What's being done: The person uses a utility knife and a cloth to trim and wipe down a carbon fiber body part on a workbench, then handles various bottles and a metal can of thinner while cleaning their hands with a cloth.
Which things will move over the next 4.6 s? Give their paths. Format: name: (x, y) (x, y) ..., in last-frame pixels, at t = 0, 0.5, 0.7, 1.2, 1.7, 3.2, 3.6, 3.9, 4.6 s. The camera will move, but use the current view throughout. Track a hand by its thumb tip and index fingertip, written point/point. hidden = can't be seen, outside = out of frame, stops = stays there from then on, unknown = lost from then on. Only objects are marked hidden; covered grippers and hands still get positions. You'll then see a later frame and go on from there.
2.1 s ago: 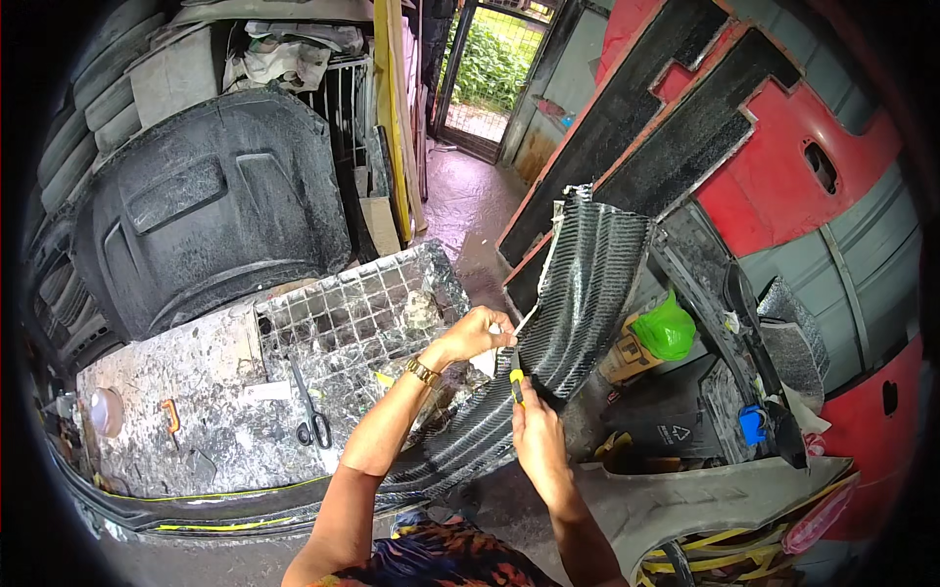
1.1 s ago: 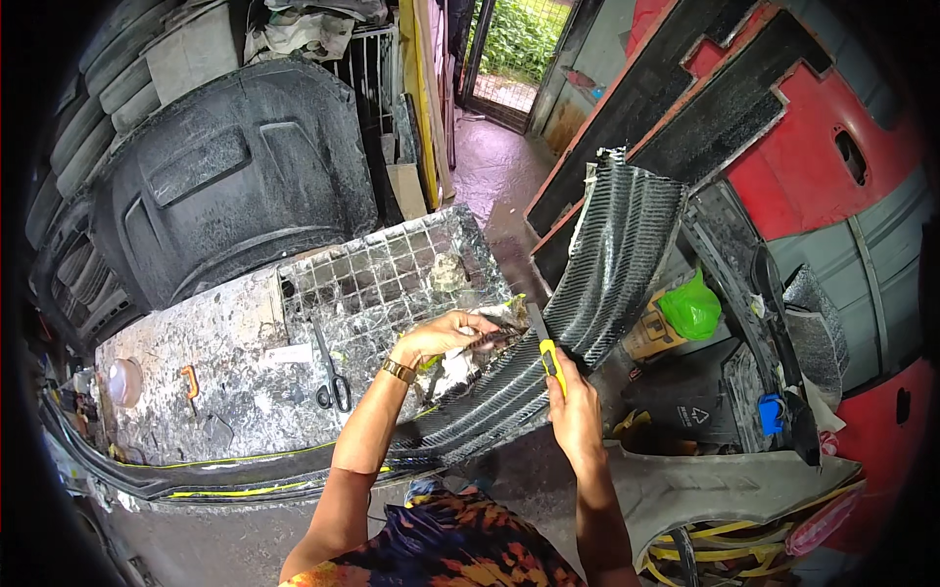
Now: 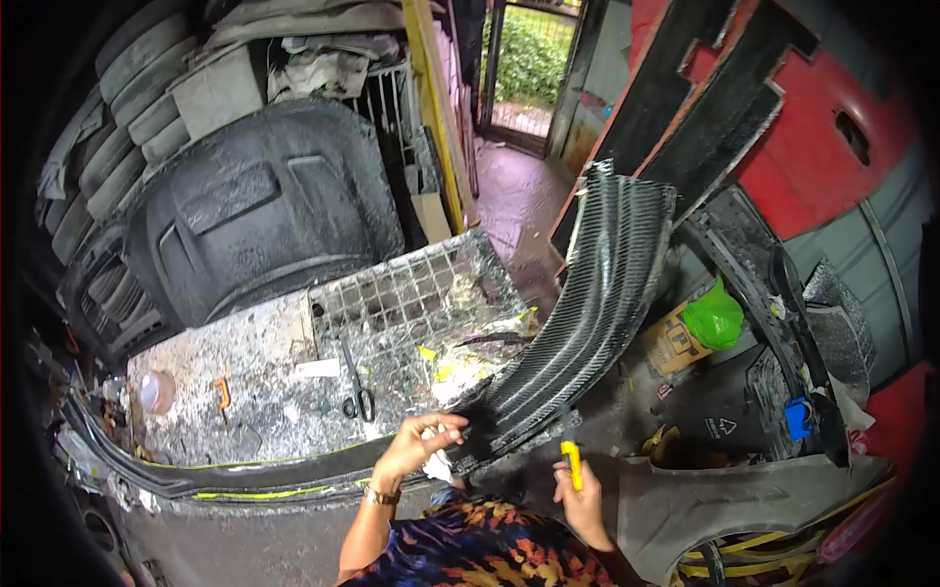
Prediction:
yellow utility knife: (571, 459) (563, 425) (572, 448) (594, 450) (620, 432) (543, 472) (595, 455) (585, 433) (450, 428)
small white cloth: (438, 462) (498, 374) (519, 320) (521, 306) (602, 444) (538, 487) hidden hidden hidden
left hand: (458, 432)/(464, 425) (527, 335)/(526, 325) (533, 303)/(553, 261) (542, 284)/(548, 257) (600, 442)/(602, 418) (537, 493)/(525, 480) (513, 484)/(485, 455) (511, 481)/(482, 453) (503, 475)/(487, 464)
right hand: (560, 472)/(558, 469) (559, 452)/(564, 438) (572, 471)/(571, 463) (588, 470)/(590, 469) (596, 446)/(605, 428) (546, 497)/(538, 493) (589, 466)/(581, 458) (590, 447)/(587, 443) (457, 430)/(477, 421)

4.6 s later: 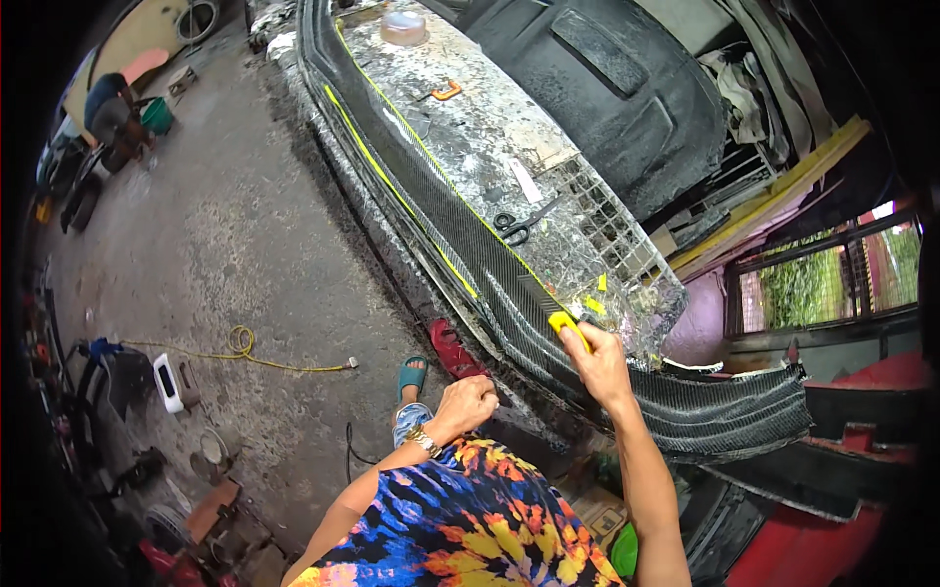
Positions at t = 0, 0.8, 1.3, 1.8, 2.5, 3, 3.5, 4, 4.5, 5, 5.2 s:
yellow utility knife: (562, 324) (644, 298) (533, 338) (516, 336) (512, 331) (512, 341) (516, 345) (529, 353) (516, 345) stops
small white cloth: hidden hidden (474, 389) (501, 369) (500, 368) (504, 364) (506, 362) (505, 362) (502, 381) (510, 370) (510, 371)
left hand: (494, 396)/(500, 377) (521, 408)/(526, 366) (474, 365)/(471, 377) (502, 348)/(498, 349) (498, 347)/(494, 349) (500, 345)/(495, 347) (497, 343)/(494, 346) (496, 343)/(491, 346) (499, 361)/(495, 361) (505, 353)/(503, 355) (504, 353)/(502, 355)
right hand: (567, 332)/(576, 349) (648, 314)/(643, 288) (550, 351)/(541, 328) (532, 343)/(519, 326) (530, 341)/(518, 326) (532, 346)/(512, 334) (542, 354)/(519, 336) (552, 359)/(533, 347) (530, 346)/(520, 341) (532, 347)/(526, 345) (537, 349)/(532, 348)

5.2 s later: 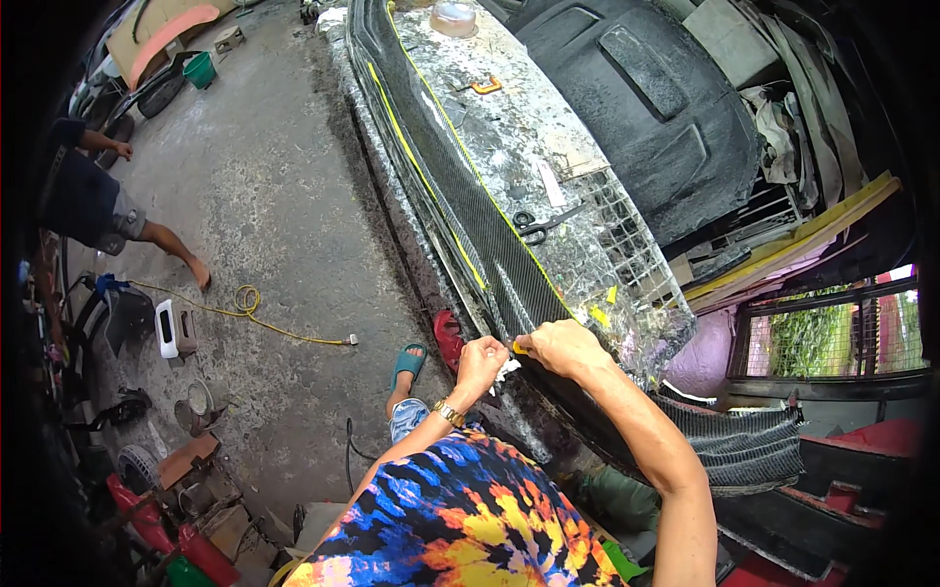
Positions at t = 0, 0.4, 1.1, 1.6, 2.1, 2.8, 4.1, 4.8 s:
yellow utility knife: (520, 346) (529, 356) (518, 349) (521, 345) (528, 351) (522, 347) (618, 388) (555, 380)
small white cloth: (507, 370) (507, 370) (468, 351) (477, 344) (476, 344) (477, 343) (460, 355) (487, 369)
left hand: (503, 351)/(501, 353) (502, 351)/(499, 353) (466, 329)/(474, 330) (476, 322)/(481, 325) (475, 323)/(479, 325) (474, 323)/(480, 323) (461, 332)/(466, 326) (491, 351)/(490, 352)
right hand: (537, 351)/(532, 349) (550, 362)/(542, 361) (534, 350)/(526, 347) (535, 349)/(524, 342) (548, 354)/(536, 352) (543, 348)/(528, 345) (633, 405)/(627, 381) (568, 384)/(559, 379)

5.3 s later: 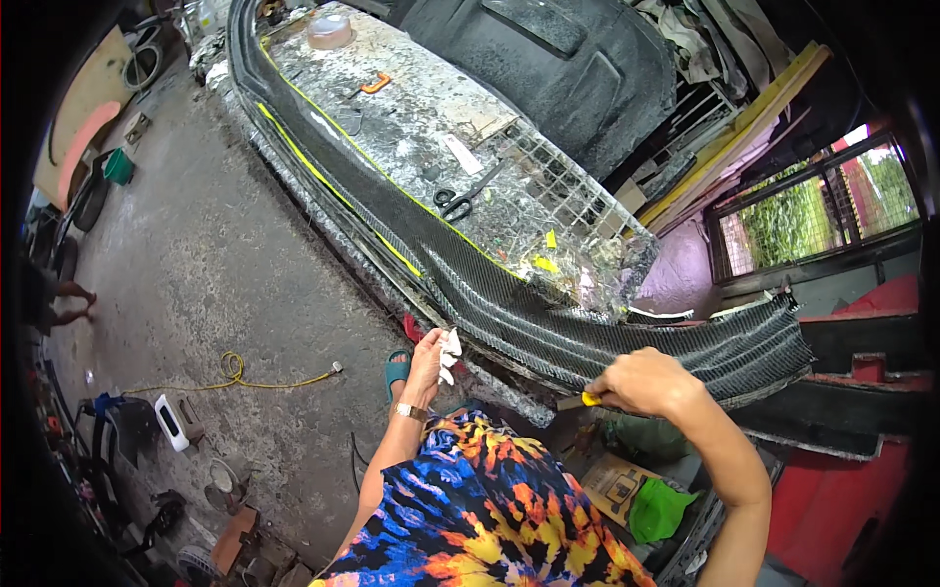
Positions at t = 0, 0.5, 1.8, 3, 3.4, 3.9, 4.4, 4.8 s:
yellow utility knife: (590, 398) (545, 398) (584, 396) (483, 316) (494, 343) (487, 427) (552, 437) (540, 433)
small white cloth: (449, 354) (453, 385) (445, 363) (464, 309) (464, 346) (464, 452) (523, 448) (510, 444)
left hand: (448, 336)/(450, 335) (452, 368)/(448, 377) (455, 351)/(447, 349) (396, 290)/(462, 311) (408, 340)/(471, 343) (455, 432)/(476, 417) (512, 463)/(514, 438) (472, 415)/(473, 423)
right hand: (607, 398)/(594, 388) (525, 416)/(531, 400) (575, 402)/(574, 386) (467, 316)/(479, 302) (473, 348)/(477, 348) (464, 446)/(458, 445) (528, 441)/(522, 442) (521, 441)/(520, 425)

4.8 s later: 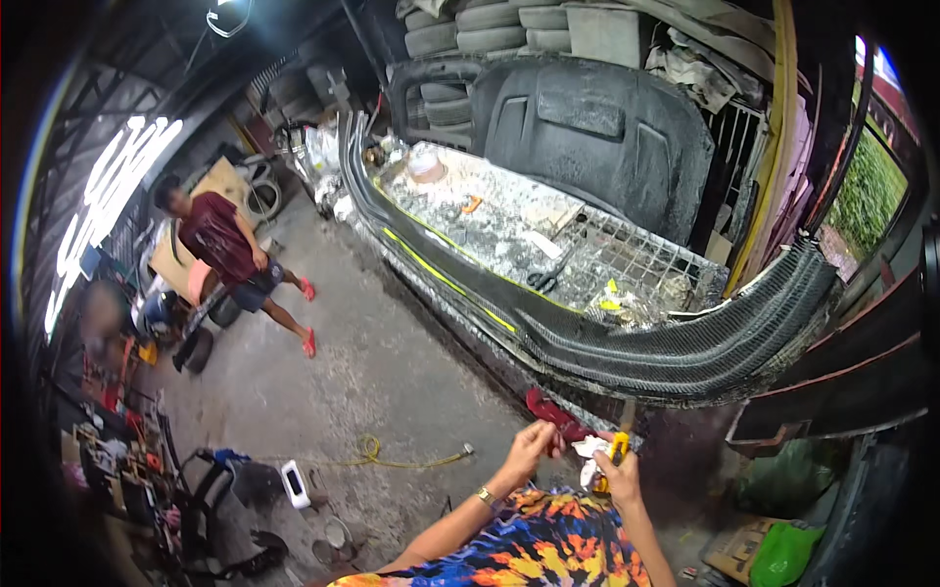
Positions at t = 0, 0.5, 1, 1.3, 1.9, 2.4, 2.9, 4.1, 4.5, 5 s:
yellow utility knife: (618, 446) (554, 399) (524, 348) (550, 367) (592, 350) (554, 338) (566, 354) (630, 411) (683, 443) (790, 477)
small white cloth: (590, 458) (534, 437) (500, 389) (529, 404) (564, 384) (530, 332) (530, 330) hidden hidden hidden
left hand: (554, 429)/(558, 439) (482, 390)/(524, 363) (477, 363)/(519, 339) (506, 364)/(516, 340) (532, 353)/(529, 343) (535, 342)/(545, 313) (528, 316)/(534, 328) (646, 325)/(666, 309) (696, 327)/(730, 298) (756, 276)/(794, 252)
right hand: (599, 452)/(601, 441) (527, 408)/(524, 401) (495, 360)/(496, 363) (525, 377)/(530, 378) (567, 355)/(576, 356) (543, 331)/(548, 327) (553, 343)/(558, 345) (628, 423)/(621, 424) (676, 459)/(667, 446) (787, 478)/(786, 464)

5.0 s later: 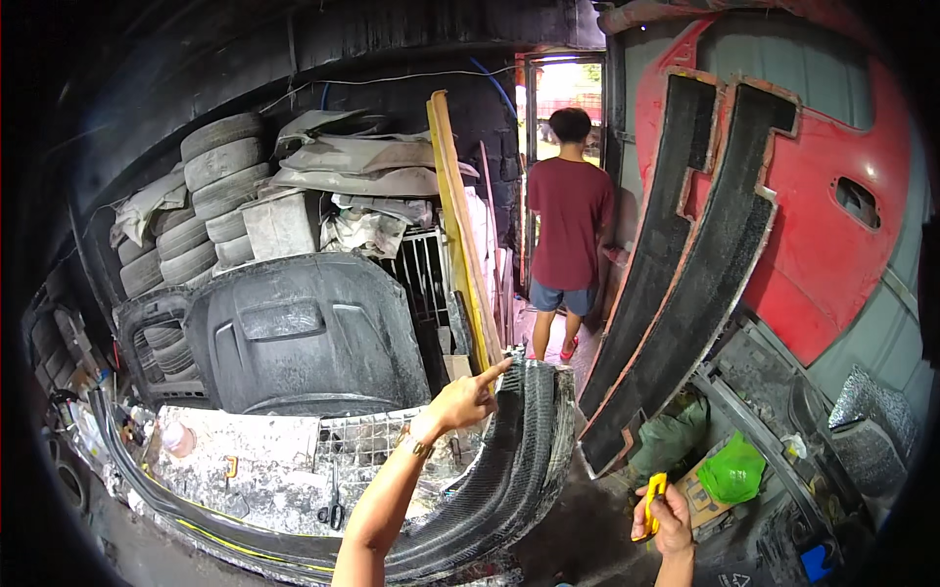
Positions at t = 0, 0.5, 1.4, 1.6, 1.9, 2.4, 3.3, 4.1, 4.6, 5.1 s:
yellow utility knife: (655, 496) (639, 426) (601, 392) (604, 357) (569, 321) (543, 299) (394, 375) (501, 399) (524, 389) (527, 392)
small white cloth: hidden hidden hidden (573, 514) (621, 491) (580, 471) (535, 448) (577, 404) (588, 399) (592, 402)
left hand: (488, 408)/(509, 362) (480, 408)/(495, 366) (496, 446)/(490, 459) (598, 490)/(591, 497) (636, 472)/(629, 479) (576, 444)/(572, 445) (520, 450)/(524, 456) (586, 422)/(582, 418) (593, 420)/(593, 419) (594, 424)/(593, 423)
right hand: (653, 501)/(642, 492) (642, 430)/(628, 429) (611, 396)/(606, 403) (610, 358)/(604, 368) (573, 320)/(564, 323) (547, 298)/(536, 303) (400, 365)/(394, 375) (487, 396)/(495, 406) (500, 393)/(517, 398) (495, 401)/(523, 402)

